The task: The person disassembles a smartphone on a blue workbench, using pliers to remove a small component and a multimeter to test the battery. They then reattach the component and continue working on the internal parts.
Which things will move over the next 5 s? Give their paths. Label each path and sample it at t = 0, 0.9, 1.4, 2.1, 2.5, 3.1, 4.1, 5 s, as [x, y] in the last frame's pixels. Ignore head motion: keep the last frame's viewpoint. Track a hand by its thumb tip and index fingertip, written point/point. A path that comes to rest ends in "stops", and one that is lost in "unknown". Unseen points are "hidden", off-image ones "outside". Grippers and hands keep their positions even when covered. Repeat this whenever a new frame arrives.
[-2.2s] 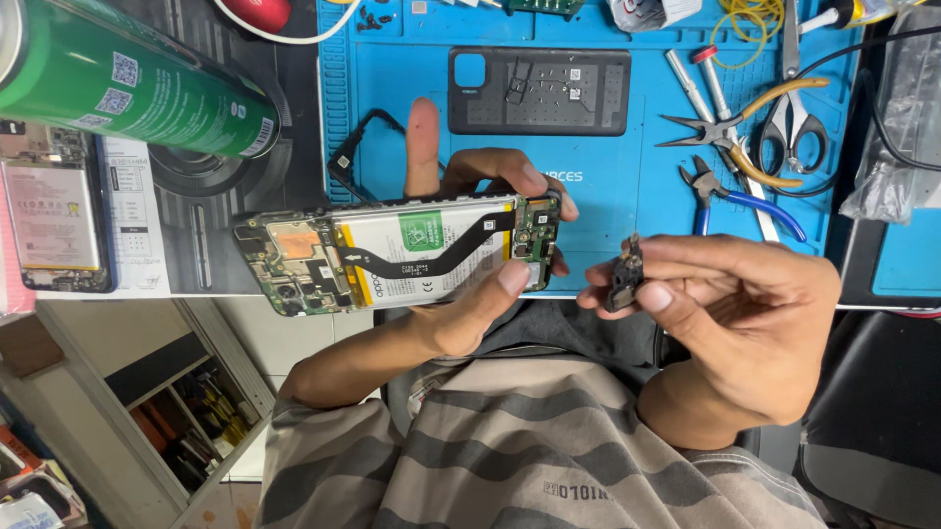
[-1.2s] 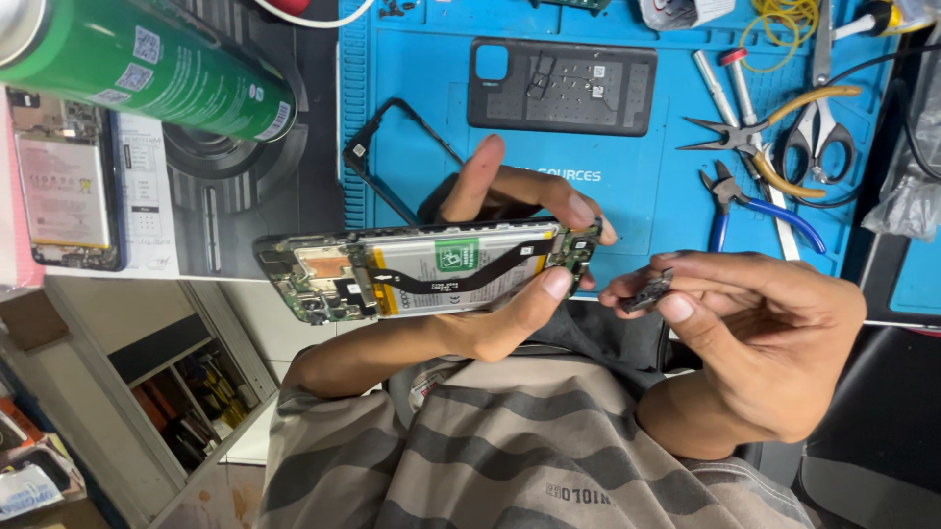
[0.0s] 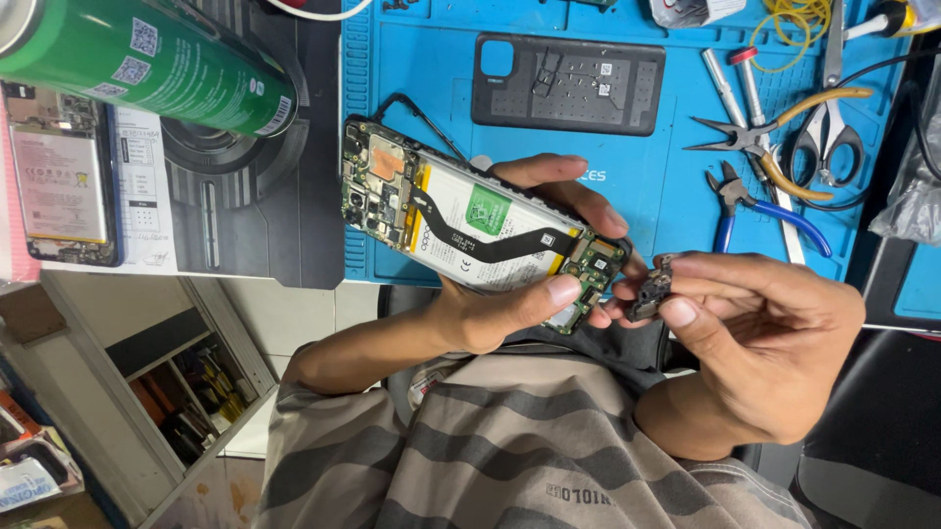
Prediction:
opened smartphone with exposed battery: [478, 223] [469, 228] [463, 243] [460, 250] [455, 243] [442, 289] [490, 356] [532, 380]
small black phone board cover: [650, 289] [648, 274] [650, 270] [652, 266] [649, 265] [647, 246] [650, 255] [672, 262]
left hand: [569, 280]/[574, 163] [570, 274]/[551, 206] [573, 288]/[556, 209] [576, 280]/[561, 208] [579, 274]/[561, 193] [584, 271]/[541, 176] [622, 307]/[537, 233] [649, 372]/[565, 276]
right hand: [676, 297]/[676, 257] [669, 286]/[670, 239] [672, 278]/[669, 242] [663, 276]/[675, 241] [655, 274]/[666, 237] [647, 260]/[676, 236] [664, 280]/[689, 250] [701, 275]/[688, 263]

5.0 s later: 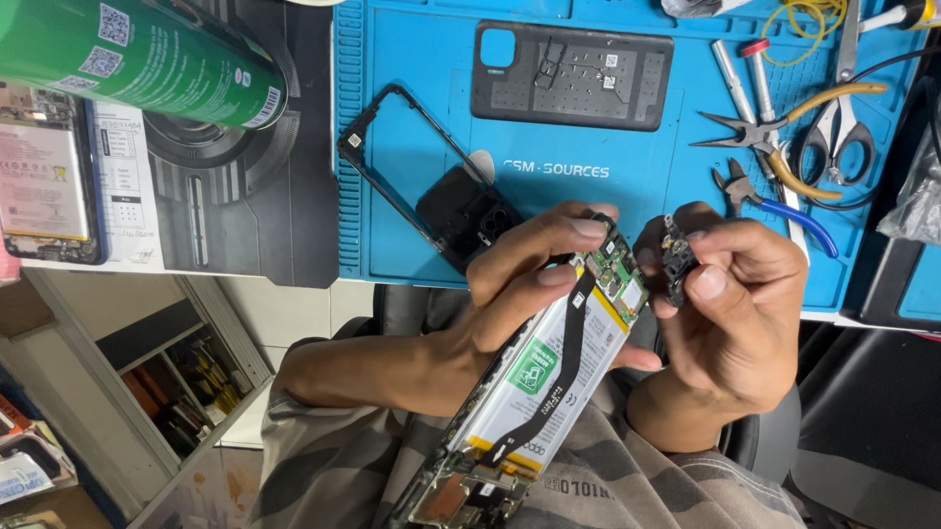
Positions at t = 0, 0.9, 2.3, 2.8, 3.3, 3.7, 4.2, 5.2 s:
opened smartphone with exposed battery: [529, 385] [496, 286] [486, 303] [482, 314] [487, 329] [487, 335] [485, 331] [481, 301]
small black phone board cover: [675, 262] [726, 307] [708, 282] [707, 349] [655, 343] [694, 324] [699, 332] [738, 290]
left hand: [649, 376]/[566, 279] [597, 383]/[609, 241] [608, 374]/[621, 238] [617, 369]/[607, 255] [623, 358]/[614, 260] [627, 336]/[628, 249] [621, 361]/[621, 253] [604, 379]/[614, 231]
right hand: [705, 276]/[692, 263] [763, 318]/[732, 303] [735, 296]/[734, 287] [680, 312]/[713, 288] [624, 312]/[656, 284] [645, 311]/[643, 281] [644, 320]/[649, 288] [732, 295]/[775, 249]

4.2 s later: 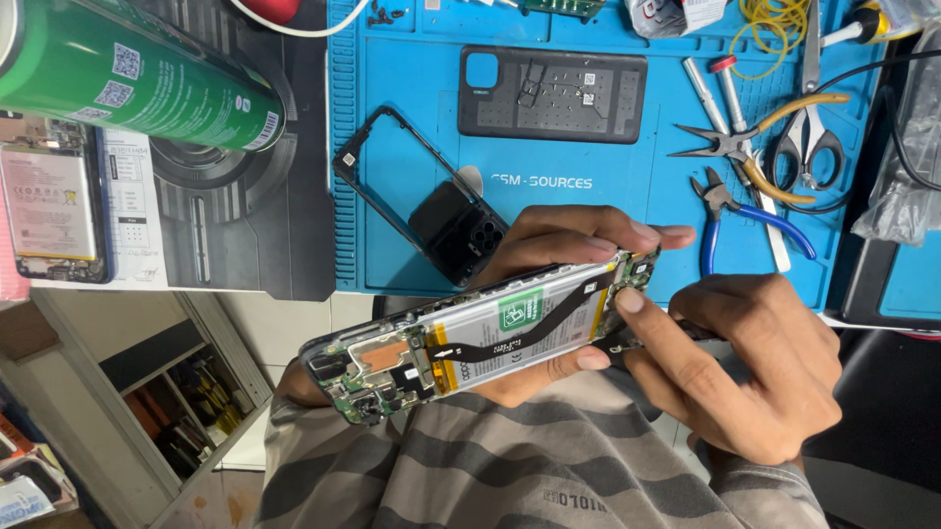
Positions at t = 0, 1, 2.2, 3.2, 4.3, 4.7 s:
opened smartphone with exposed battery: [478, 335] [474, 307] [483, 285] [505, 261] [517, 376] [518, 374]
small black phone board cover: [684, 332] [723, 292] [730, 271] [735, 271] [727, 311] [706, 284]
left hand: [609, 361]/[601, 258] [594, 378]/[595, 238] [590, 369]/[577, 220] [548, 397]/[584, 227] [622, 411]/[640, 269] [614, 405]/[641, 272]
right hand: [633, 323]/[634, 291] [713, 296]/[750, 251] [721, 277]/[737, 278] [731, 286]/[756, 270] [647, 320]/[669, 300] [656, 306]/[666, 292]

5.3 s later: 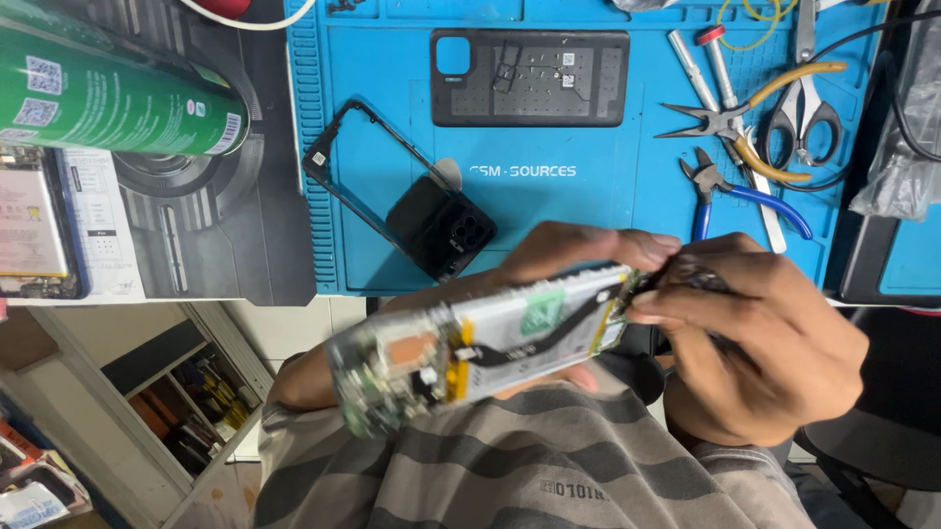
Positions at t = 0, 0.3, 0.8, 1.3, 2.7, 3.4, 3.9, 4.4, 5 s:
opened smartphone with exposed battery: [482, 345] [445, 236] [398, 128] [332, 112] [306, 152] [336, 223] [347, 246] [370, 228] [344, 221]
small black phone board cover: [694, 275] [682, 215] [626, 211] [597, 229] [517, 236] stops
thin metal pry pick: [447, 173] hidden hidden hidden hidden [457, 335] [457, 347] [426, 337] [426, 361]
left hand: [607, 395]/[602, 232] [543, 323]/[493, 118] [363, 153]/[453, 60] [208, 123]/[339, 65] [287, 188]/[290, 68] [427, 344]/[364, 181] [429, 359]/[397, 224] [433, 336]/[362, 196] [419, 339]/[285, 180]
right hand: [647, 285]/[663, 270] [681, 246]/[672, 227] [624, 231]/[634, 218] [599, 226]/[614, 202] [490, 137]/[466, 115] [523, 305]/[558, 303] [517, 323]/[541, 321] [539, 304]/[498, 293] [518, 344]/[486, 334]

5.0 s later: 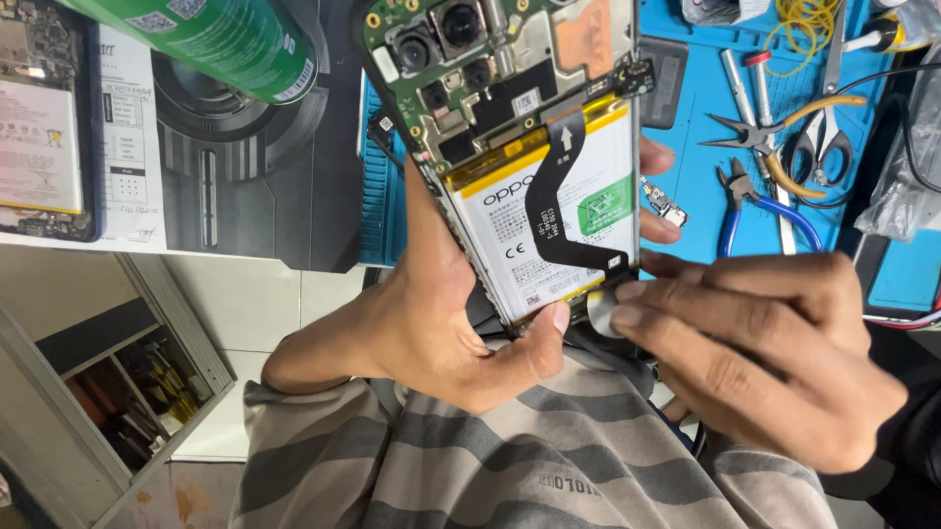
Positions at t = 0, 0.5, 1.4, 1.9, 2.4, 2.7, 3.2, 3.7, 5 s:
opened smartphone with exposed battery: [522, 169] [527, 160] [537, 168] [530, 172] [541, 176] [536, 123] [553, 112] [564, 111] [577, 153]
thin metal pry pick: [606, 313] [600, 299] [614, 293] [624, 299] [645, 294] [695, 250] hidden hidden hidden
tiny round metal component: hidden hidden hidden hidden hidden hidden [578, 279] hidden [639, 269]
left hand: [556, 301]/[492, 115] [564, 299]/[493, 108] [575, 301]/[509, 116] [599, 300]/[531, 114] [614, 288]/[582, 131] [607, 250]/[537, 90] [600, 212]/[527, 38] [594, 223]/[545, 58] [613, 276]/[557, 105]
right hand: [635, 317]/[631, 299] [653, 293]/[639, 280] [659, 284]/[656, 262] [653, 267]/[663, 275] [664, 285]/[691, 274] [704, 233]/[736, 231] [622, 229]/[629, 199] [583, 301]/[562, 281] [638, 293]/[659, 269]

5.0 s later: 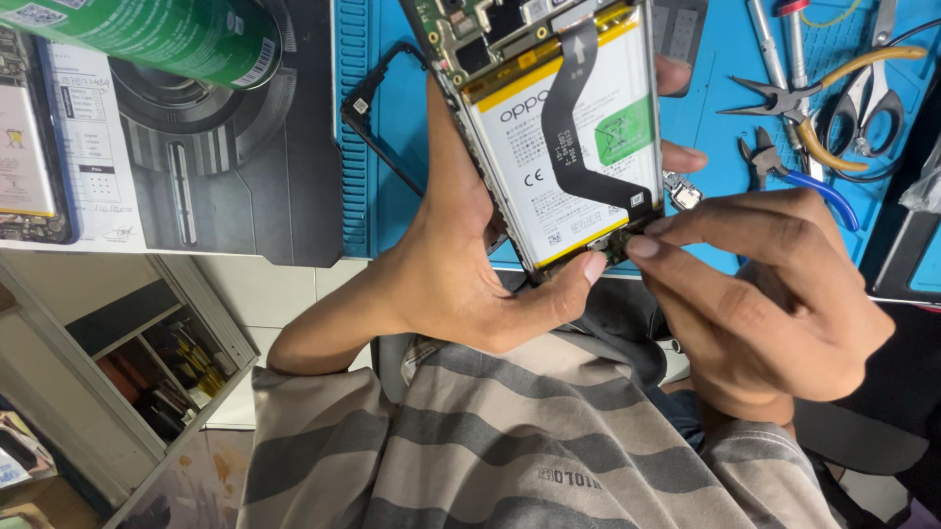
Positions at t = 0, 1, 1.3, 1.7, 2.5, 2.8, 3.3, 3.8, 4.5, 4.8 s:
opened smartphone with exposed battery: [547, 110] [561, 107] [560, 114] [558, 119] [554, 123] [559, 118] [559, 101] [550, 94] [527, 122] [524, 163]
tiny round metal component: [623, 242] [629, 255] [623, 254] [622, 249] [620, 239] hidden hidden hidden [700, 178] [747, 174]
left hand: [594, 251]/[519, 52] [582, 269]/[537, 58] [586, 272]/[536, 60] [585, 272]/[534, 58] [596, 286]/[526, 61] [600, 277]/[527, 65] [605, 256]/[530, 55] [607, 239]/[525, 38] [542, 169]/[506, 86] [537, 207]/[496, 125]
right hand: [630, 268]/[648, 241] [624, 272]/[643, 257] [603, 295]/[626, 275] [603, 289]/[626, 268] [627, 243]/[652, 212] [625, 243]/[653, 210] [636, 218]/[646, 204] [648, 188]/[657, 187] [713, 169]/[689, 187] [756, 168]/[734, 192]

